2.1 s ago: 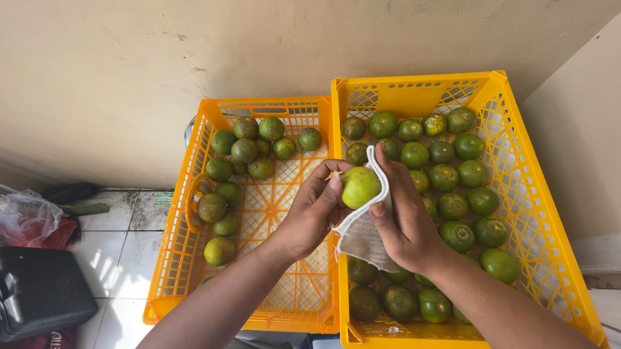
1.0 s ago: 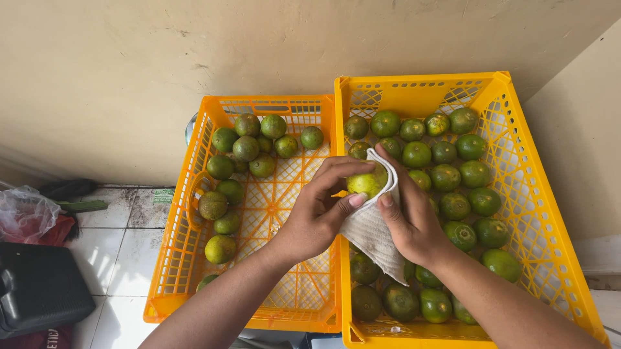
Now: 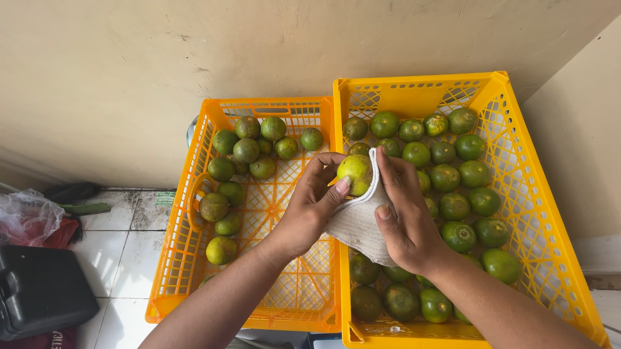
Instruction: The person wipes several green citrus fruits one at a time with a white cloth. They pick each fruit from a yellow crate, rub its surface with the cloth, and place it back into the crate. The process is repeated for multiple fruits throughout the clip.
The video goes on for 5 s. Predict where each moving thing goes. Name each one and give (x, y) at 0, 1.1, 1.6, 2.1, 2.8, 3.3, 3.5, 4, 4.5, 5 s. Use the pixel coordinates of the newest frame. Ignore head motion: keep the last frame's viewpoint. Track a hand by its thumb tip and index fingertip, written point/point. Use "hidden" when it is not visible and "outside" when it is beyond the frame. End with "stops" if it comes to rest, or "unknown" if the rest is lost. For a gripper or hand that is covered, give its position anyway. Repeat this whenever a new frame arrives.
yellow-green citrus fruit: (355, 174) (356, 182) (365, 179) (365, 178) (360, 184) (368, 183) (360, 177) (365, 180) (364, 185) (365, 176)
white cloth with printed lettering: (362, 217) (367, 213) (375, 217) (374, 217) (367, 223) (375, 220) (368, 213) (372, 219) (375, 225) (368, 210)
left hand: (344, 180)/(350, 161) (342, 173)/(353, 171) (355, 190)/(352, 170) (356, 192)/(351, 151) (349, 178)/(345, 157) (355, 185)/(362, 160) (338, 173)/(352, 168) (359, 190)/(350, 153) (358, 191)/(367, 161) (350, 177)/(363, 157)
right hand: (381, 204)/(380, 145) (370, 201)/(373, 160) (392, 182)/(375, 149) (385, 184)/(375, 148) (379, 196)/(372, 156) (392, 188)/(381, 152) (370, 199)/(378, 152) (383, 192)/(377, 152) (390, 186)/(369, 156) (373, 198)/(383, 151)

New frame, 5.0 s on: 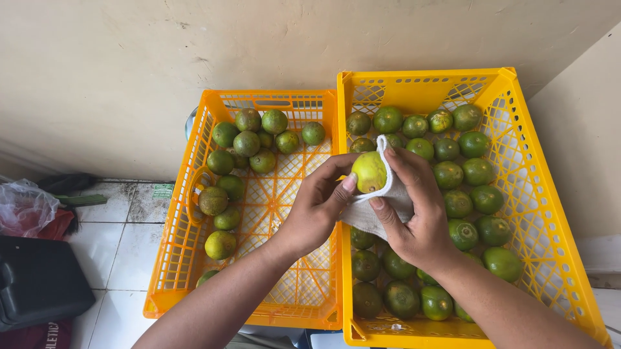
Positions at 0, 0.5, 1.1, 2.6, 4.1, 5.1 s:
yellow-green citrus fruit: (369, 173) (362, 181) (366, 178) (356, 183) (367, 182) (363, 176)
white cloth with printed lettering: (372, 207) (367, 215) stops
left hand: (353, 172)/(367, 153) (342, 170)/(353, 168) (351, 177)/(364, 161) (337, 165)/(349, 161) (358, 184)/(369, 163) (358, 183)/(356, 162)
right hand: (377, 195)/(388, 147) (368, 203)/(378, 154) (374, 193)/(375, 148) (369, 200)/(374, 149) (377, 192)/(376, 144) (369, 199)/(379, 141)

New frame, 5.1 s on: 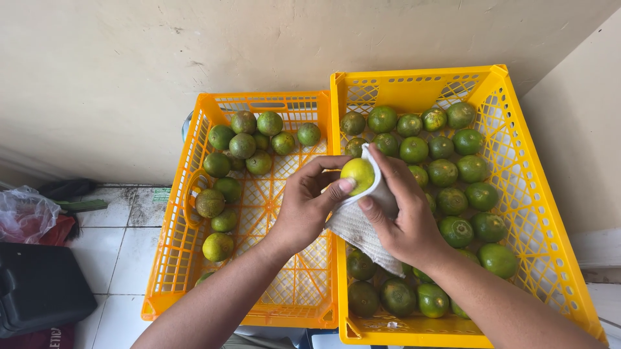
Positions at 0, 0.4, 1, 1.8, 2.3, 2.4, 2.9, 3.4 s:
yellow-green citrus fruit: (357, 175) (356, 179) (349, 166) (342, 162) (263, 125) (259, 124) (313, 153) (317, 155)
white cloth with printed lettering: (363, 216) (367, 207) (363, 202) (358, 200) (321, 197) (326, 194) (334, 212) (338, 214)
left hand: (352, 183)/(350, 161) (360, 184)/(362, 156) (338, 168)/(347, 144) (336, 169)/(336, 148) (261, 130)/(245, 120) (256, 129)/(239, 116) (312, 154)/(301, 141) (317, 157)/(307, 143)
right hand: (362, 198)/(371, 141) (357, 201)/(366, 147) (370, 187)/(372, 150) (365, 193)/(358, 160) (329, 226)/(314, 193) (331, 221)/(317, 185) (338, 205)/(328, 176) (343, 207)/(338, 168)

